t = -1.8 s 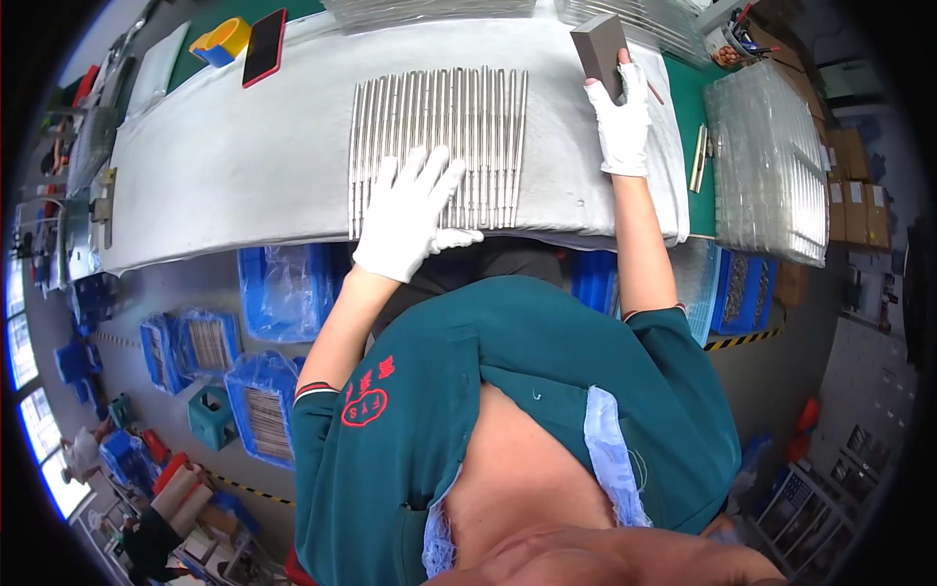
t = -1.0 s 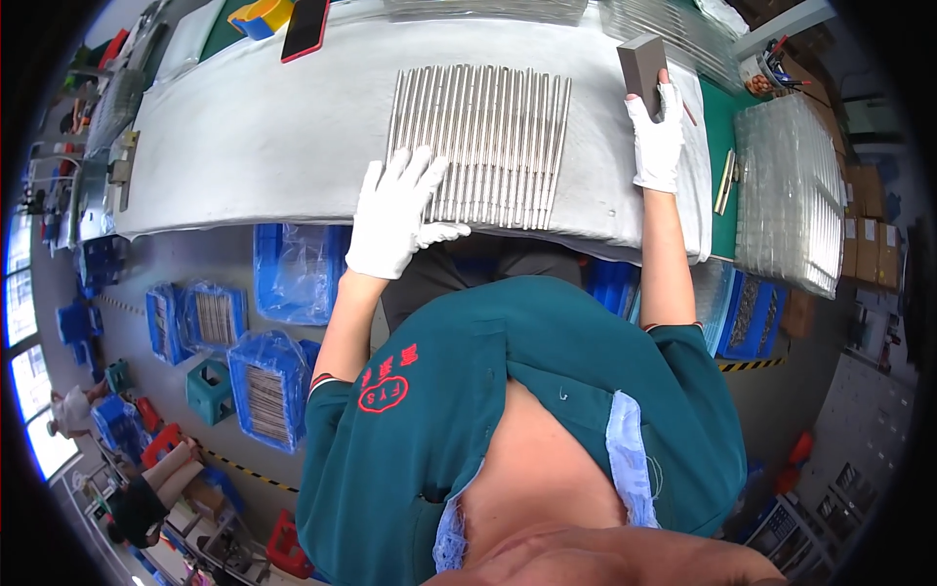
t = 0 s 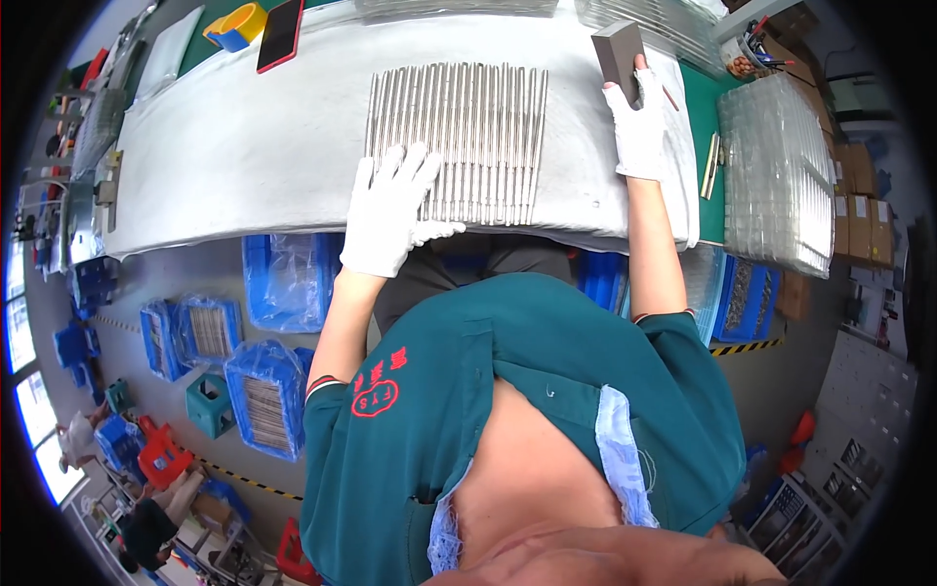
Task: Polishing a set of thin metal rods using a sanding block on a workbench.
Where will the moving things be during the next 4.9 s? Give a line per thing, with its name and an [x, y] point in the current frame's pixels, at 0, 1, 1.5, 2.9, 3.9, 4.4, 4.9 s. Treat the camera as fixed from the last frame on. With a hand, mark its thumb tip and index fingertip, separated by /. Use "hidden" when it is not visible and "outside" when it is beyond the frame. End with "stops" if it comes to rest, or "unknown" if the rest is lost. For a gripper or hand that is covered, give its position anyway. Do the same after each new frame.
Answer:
dark gray sanding block: [618, 56] [487, 140] [624, 117] [629, 125] [629, 125] [629, 125] [619, 118]
set of thin metal rods: [457, 141] [450, 144] [457, 141] [464, 142] [479, 141] [485, 138] [498, 144]
left hand: [458, 226]/[431, 155] [293, 140]/[350, 102] [290, 137]/[348, 104] [282, 135]/[342, 106] [289, 134]/[348, 103] [276, 143]/[331, 107] [284, 138]/[338, 108]
right hand: [602, 83]/[634, 54] [506, 173]/[480, 145] [621, 145]/[631, 103] [501, 127]/[499, 75] [463, 131]/[455, 75] [396, 145]/[381, 102] [602, 131]/[622, 79]

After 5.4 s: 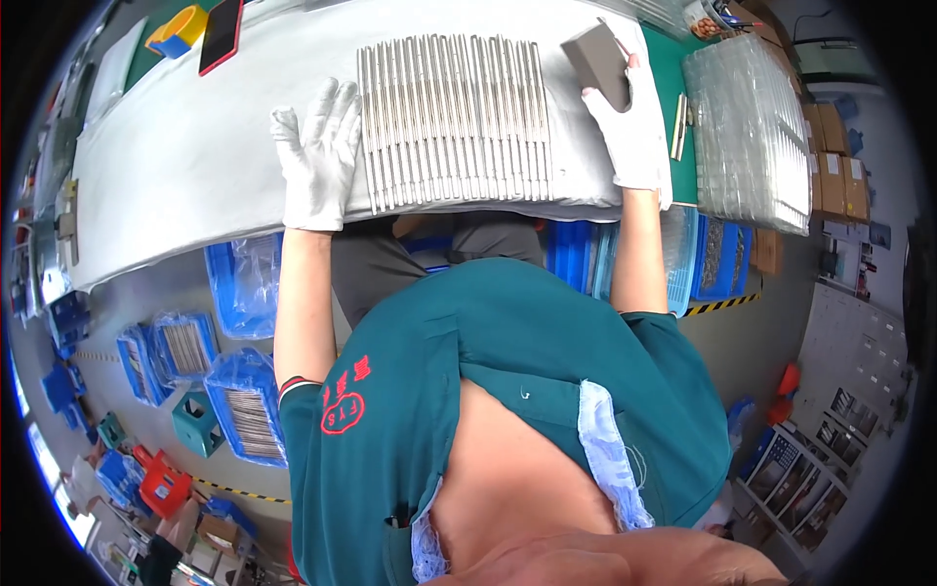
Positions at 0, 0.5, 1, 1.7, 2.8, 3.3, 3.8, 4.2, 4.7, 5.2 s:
dark gray sanding block: [597, 63] [630, 42] outside outside outside [525, 79] [541, 82] [488, 34] [404, 27] [504, 68]
right hand: [582, 92]/[629, 55] [608, 59]/[638, 43] outside outside outside [538, 99]/[571, 66] [553, 105]/[575, 64] [512, 45]/[521, 25] [423, 18]/[433, 2] [525, 94]/[519, 43]

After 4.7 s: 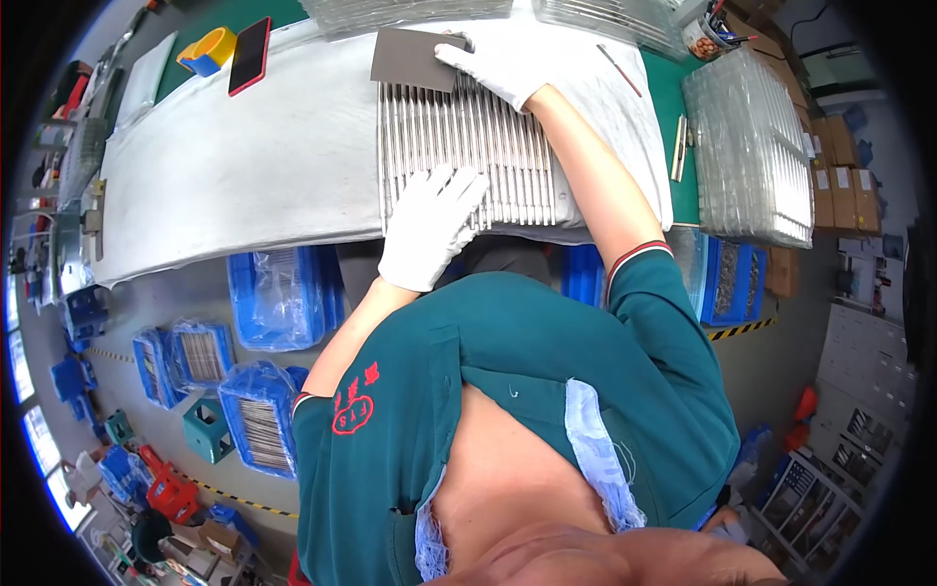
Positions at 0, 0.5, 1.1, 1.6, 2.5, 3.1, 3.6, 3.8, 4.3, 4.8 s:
dark gray sanding block: [417, 60] [509, 98] [485, 121] [493, 121] [552, 69] [584, 42] [595, 44] [594, 44] [576, 43] [471, 55]
left hand: [468, 228]/[482, 182] [489, 243]/[482, 197] [494, 240]/[486, 202] [486, 239]/[487, 203] [489, 236]/[488, 200] [496, 245]/[497, 173] [532, 243]/[543, 181] [528, 233]/[539, 176] [508, 214]/[526, 166] [514, 226]/[527, 184]
right hand: [434, 52]/[445, 36] [529, 122]/[523, 74] [518, 137]/[494, 103] [524, 138]/[503, 101] [569, 96]/[578, 54] [580, 59]/[615, 39] [593, 58]/[627, 43] [594, 55]/[624, 41] [579, 57]/[603, 47] [491, 61]/[490, 23]

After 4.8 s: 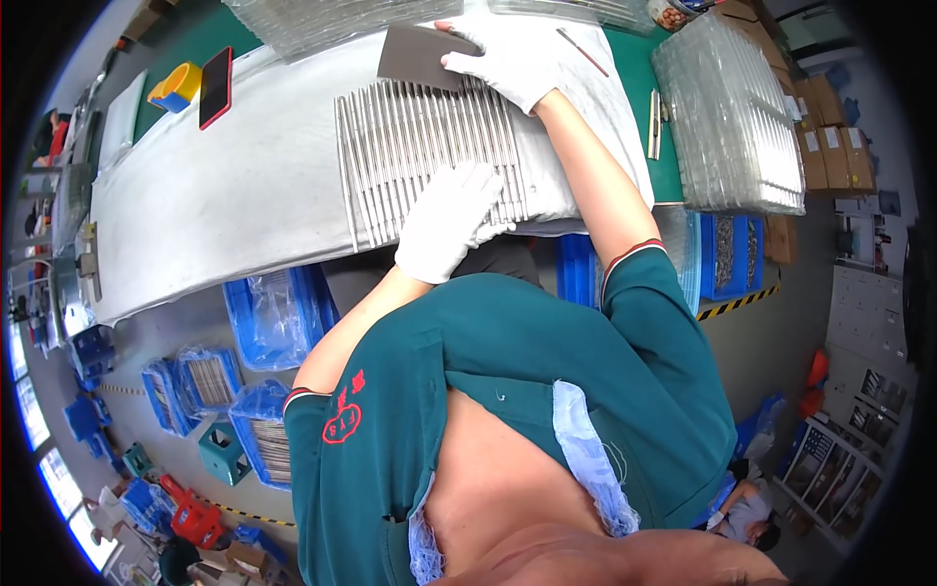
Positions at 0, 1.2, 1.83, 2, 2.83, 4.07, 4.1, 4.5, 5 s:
dark gray sanding block: [426, 57] [500, 110] [553, 22] [553, 23] [459, 59] [549, 119] [543, 117] [554, 121] [594, 65]
left hand: [490, 223]/[497, 179] [503, 229]/[501, 193] [511, 235]/[501, 187] [518, 240]/[513, 184] [526, 221]/[532, 173] [539, 232]/[525, 192] stops
right hand: [446, 61]/[441, 22] [526, 121]/[508, 84] [558, 35]/[586, 10] [555, 36]/[585, 12] [477, 66]/[475, 33] [562, 128]/[548, 93] [556, 129]/[544, 93] [573, 133]/[560, 96] [603, 90]/[625, 58]

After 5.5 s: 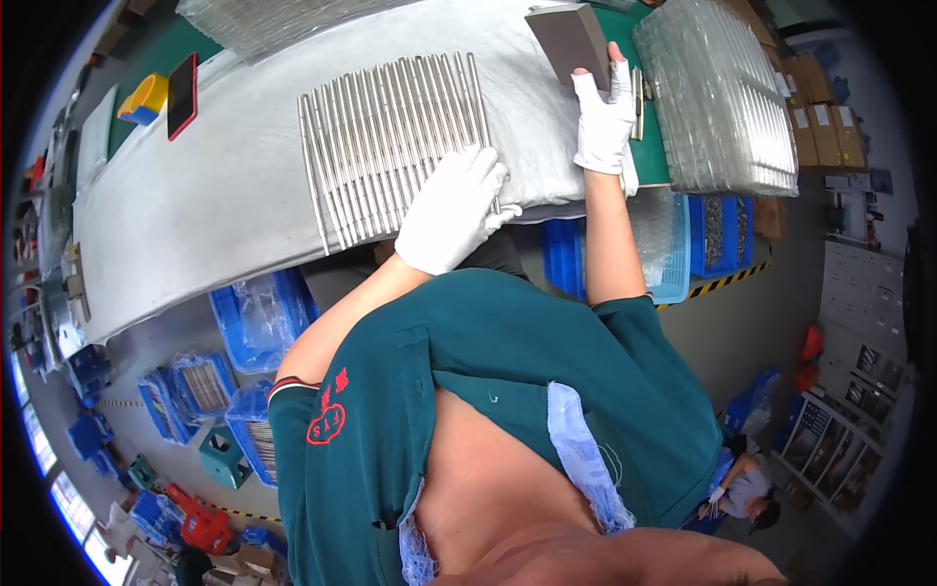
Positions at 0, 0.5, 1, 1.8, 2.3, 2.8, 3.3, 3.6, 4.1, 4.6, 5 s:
dark gray sanding block: [570, 44] [567, 43] [484, 33] [485, 67] [521, 100] [588, 39] [581, 45] [575, 47] [549, 53] [502, 87] [523, 79]
left hand: [512, 217]/[505, 173] [493, 214]/[495, 163] [490, 218]/[492, 167] [496, 222]/[497, 186] [502, 223]/[497, 196] [504, 223]/[504, 181] [493, 218]/[502, 173] [480, 217]/[489, 169] [493, 223]/[488, 183] [505, 218]/[481, 203] [507, 216]/[484, 199]
right hand: [574, 68]/[608, 42] [571, 68]/[604, 41] [512, 43]/[509, 13] [509, 75]/[494, 30] [536, 109]/[514, 77] [597, 63]/[629, 33] [583, 69]/[620, 45] [578, 70]/[612, 44] [557, 76]/[578, 41] [516, 93]/[494, 61] [547, 81]/[539, 43]

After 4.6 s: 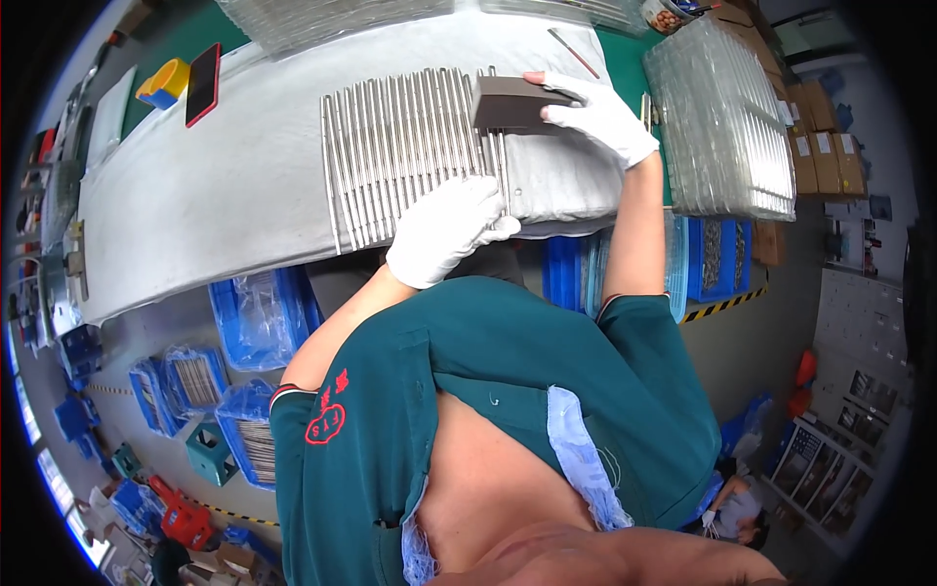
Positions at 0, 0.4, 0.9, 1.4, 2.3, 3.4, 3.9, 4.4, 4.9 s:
dark gray sanding block: [518, 104] [538, 98] [573, 43] [587, 46] [569, 48] [478, 30] [587, 31] [562, 33] [527, 40]
left hand: [513, 230]/[491, 215] [516, 228]/[494, 210] [513, 229]/[516, 185] [404, 202]/[366, 161] [410, 242]/[376, 184] [402, 251]/[370, 190] [416, 263]/[380, 199] [385, 254]/[351, 206] [397, 242]/[382, 185]
right hand: [532, 110]/[512, 79] [561, 102]/[555, 65] [582, 61]/[609, 41] [591, 63]/[618, 46] [575, 62]/[603, 41] [498, 53]/[527, 9] [590, 50]/[620, 37] [567, 52]/[596, 32] [535, 55]/[562, 28]

